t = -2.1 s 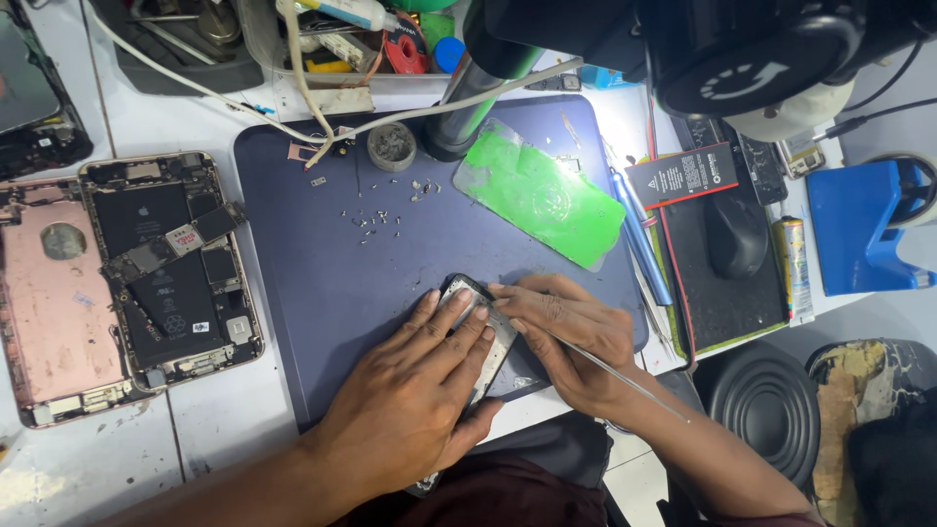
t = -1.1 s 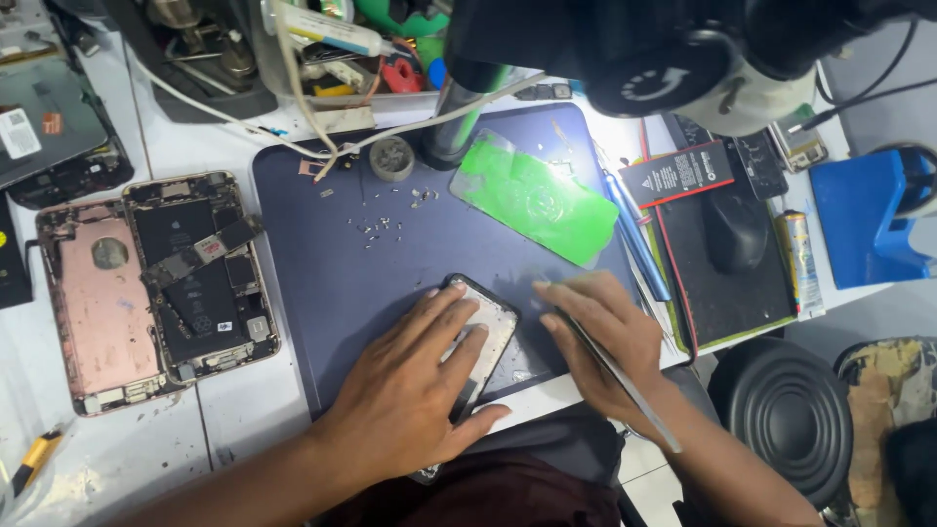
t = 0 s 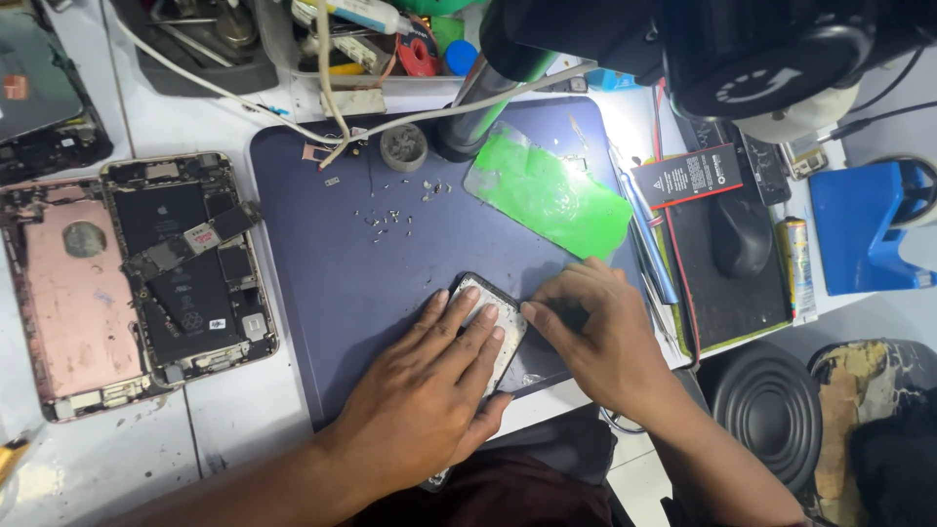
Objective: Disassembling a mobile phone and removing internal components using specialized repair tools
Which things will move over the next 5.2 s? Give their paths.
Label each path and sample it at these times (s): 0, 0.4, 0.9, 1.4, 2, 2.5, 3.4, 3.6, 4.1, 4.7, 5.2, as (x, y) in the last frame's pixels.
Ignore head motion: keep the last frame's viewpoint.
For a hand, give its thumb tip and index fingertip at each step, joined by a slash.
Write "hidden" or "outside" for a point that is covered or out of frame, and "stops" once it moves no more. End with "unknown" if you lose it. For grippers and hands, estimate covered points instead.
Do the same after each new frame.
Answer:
right hand: (524, 306)/(535, 316) (505, 288)/(552, 322) (529, 301)/(539, 308) (504, 288)/(555, 319) (521, 277)/(540, 292) (489, 281)/(545, 309) (481, 282)/(471, 269) (487, 282)/(479, 284) (504, 261)/(505, 263) (515, 308)/(514, 310) (475, 276)/(532, 305)

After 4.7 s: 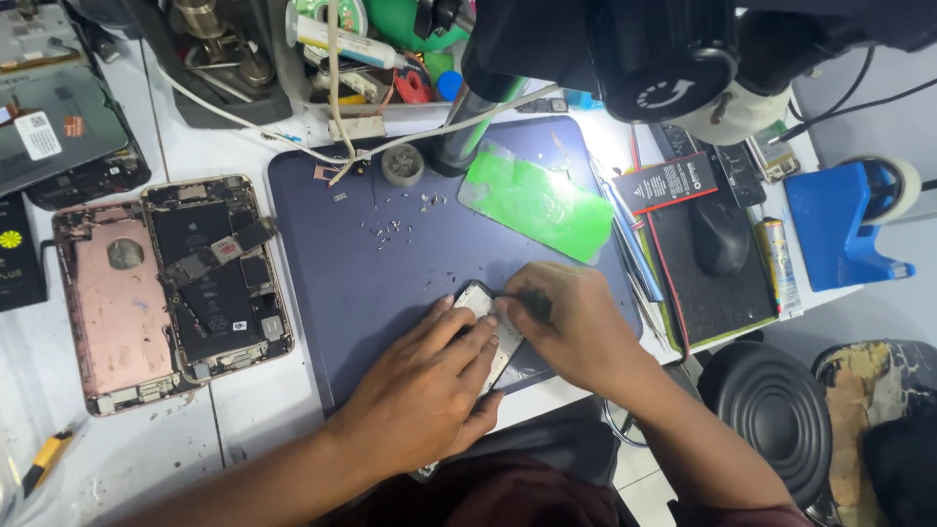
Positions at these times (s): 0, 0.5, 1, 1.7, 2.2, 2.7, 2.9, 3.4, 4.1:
black and silver phone frame: (447, 378) (444, 379) (468, 388) (444, 363) stops
long thin metal tool: (621, 234) (621, 234) (621, 234) (630, 240) (677, 261) (617, 334) (596, 352) (580, 364) (595, 333)
left hand: (502, 393)/(496, 335) (501, 395)/(495, 336) (510, 413)/(515, 377) (485, 384)/(497, 348) (493, 391)/(492, 341) (496, 386)/(487, 332) (498, 382)/(489, 330) stops
right hand: (506, 303)/(505, 306) (470, 277)/(523, 302) (625, 245)/(635, 250) (653, 262)/(652, 268) (681, 290)/(666, 285) (547, 324)/(550, 303) (536, 311)/(533, 303) (526, 314)/(525, 306) (532, 302)/(531, 299)

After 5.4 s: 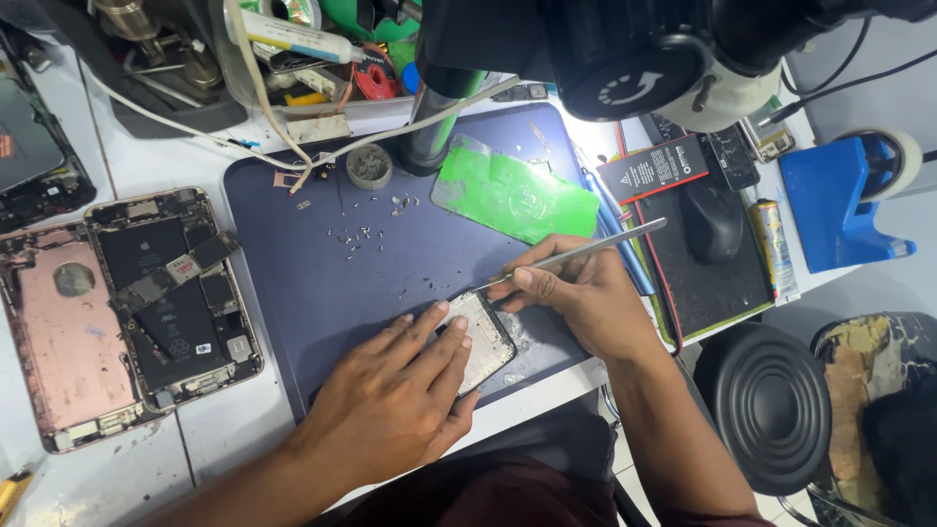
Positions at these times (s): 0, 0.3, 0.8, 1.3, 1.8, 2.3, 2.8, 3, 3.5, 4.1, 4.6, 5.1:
black and silver phone frame: (425, 373) (424, 374) (424, 377) (429, 380) (428, 386) (426, 380) (420, 377) (422, 376) (422, 379) (420, 382) (401, 363) (401, 354)
long thin metal tool: (572, 255) (586, 258) (584, 261) (606, 278) (666, 211) (637, 201) stops
left hand: (477, 395)/(467, 343) (488, 391)/(464, 345) (477, 292)/(478, 284) (483, 273)/(473, 280) (442, 231)/(395, 263) (489, 408)/(437, 316) (486, 398)/(437, 314) (486, 398)/(439, 316) (487, 396)/(437, 316) (489, 395)/(436, 318) (453, 406)/(452, 315) (471, 403)/(467, 372)
right hand: (510, 276)/(507, 276) (532, 274)/(526, 276) (531, 275)/(526, 274) (548, 287)/(540, 285) (642, 239)/(667, 279) (477, 292)/(511, 302) (487, 286)/(507, 314) (475, 275)/(509, 307) (488, 296)/(482, 290) (485, 295)/(490, 295) (516, 283)/(526, 289) (494, 318)/(496, 315)

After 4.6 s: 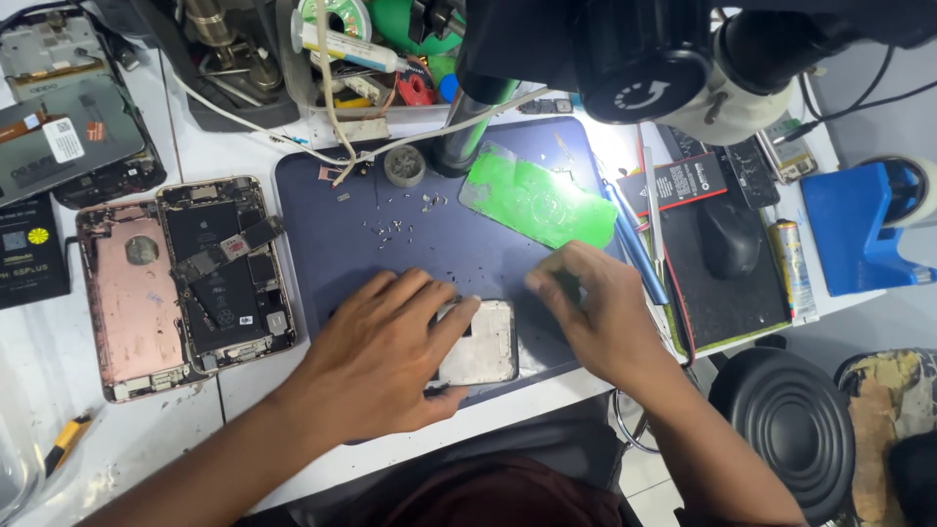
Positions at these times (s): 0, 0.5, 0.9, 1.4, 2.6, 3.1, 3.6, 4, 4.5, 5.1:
black and silver phone frame: (422, 344) (422, 334) (417, 332) (419, 335) (420, 337) (465, 337) stops
left hand: (466, 390)/(471, 303) (483, 386)/(481, 358) (483, 382)/(481, 360) (483, 387)/(483, 362) (487, 385)/(485, 358) (481, 396)/(466, 351) (476, 381)/(460, 353) (478, 390)/(460, 358) (478, 391)/(437, 344) (483, 390)/(439, 346)
right hand: (532, 278)/(541, 285) (510, 310)/(512, 309) (494, 307)/(511, 305) (481, 301)/(526, 307) (435, 299)/(512, 308) (548, 314)/(552, 319) (507, 306)/(549, 314) (469, 297)/(537, 315) (519, 313)/(518, 308) (465, 300)/(526, 311)

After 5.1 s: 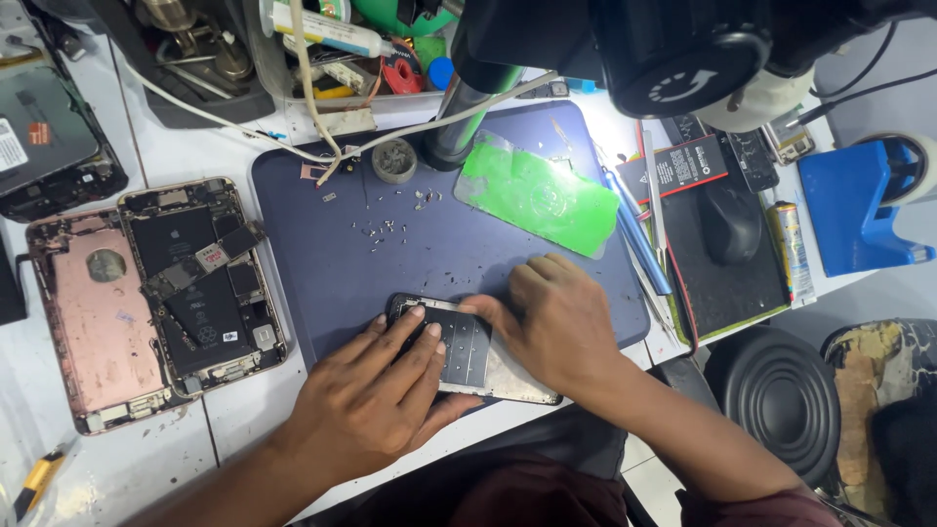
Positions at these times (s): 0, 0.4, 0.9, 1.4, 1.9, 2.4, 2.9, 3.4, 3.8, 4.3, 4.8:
long thin metal tool: (654, 201) (654, 201) (654, 201) (654, 201) (654, 201) (660, 206) (669, 305) (642, 347) (642, 354) (635, 347) (630, 345)
right hand: (463, 304)/(528, 312) (518, 273)/(531, 280) (502, 313)/(529, 319) (475, 299)/(538, 314) (704, 207)/(684, 195) (673, 225)/(669, 242) (578, 340)/(582, 321) (555, 341)/(582, 328) (551, 336)/(550, 328) stops

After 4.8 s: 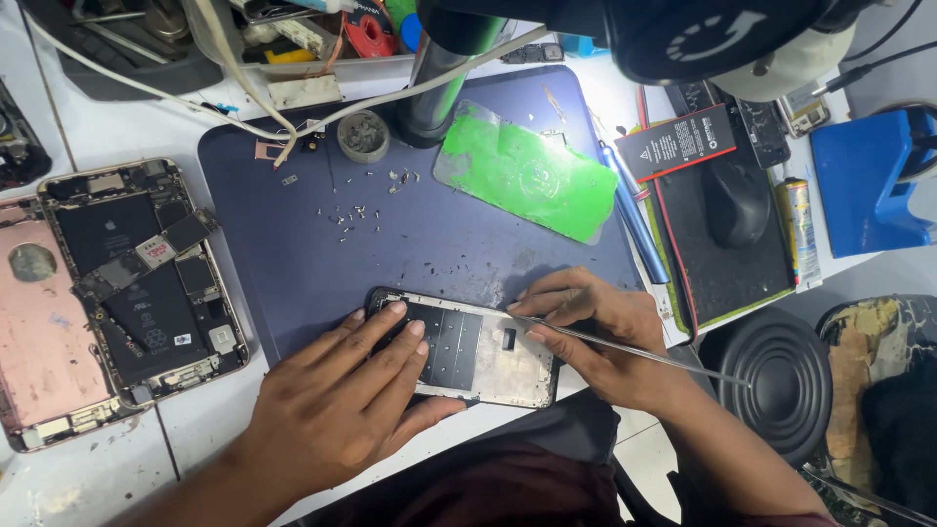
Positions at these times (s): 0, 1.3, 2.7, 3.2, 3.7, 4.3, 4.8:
long thin metal tool: (630, 350) (589, 345) (589, 323) (659, 187) (664, 194) stops
right hand: (537, 331)/(540, 330) (492, 327)/(500, 329) (520, 323)/(536, 317) (669, 222)/(687, 197) (489, 310)/(533, 318) (431, 302)/(513, 308) (468, 323)/(460, 291)

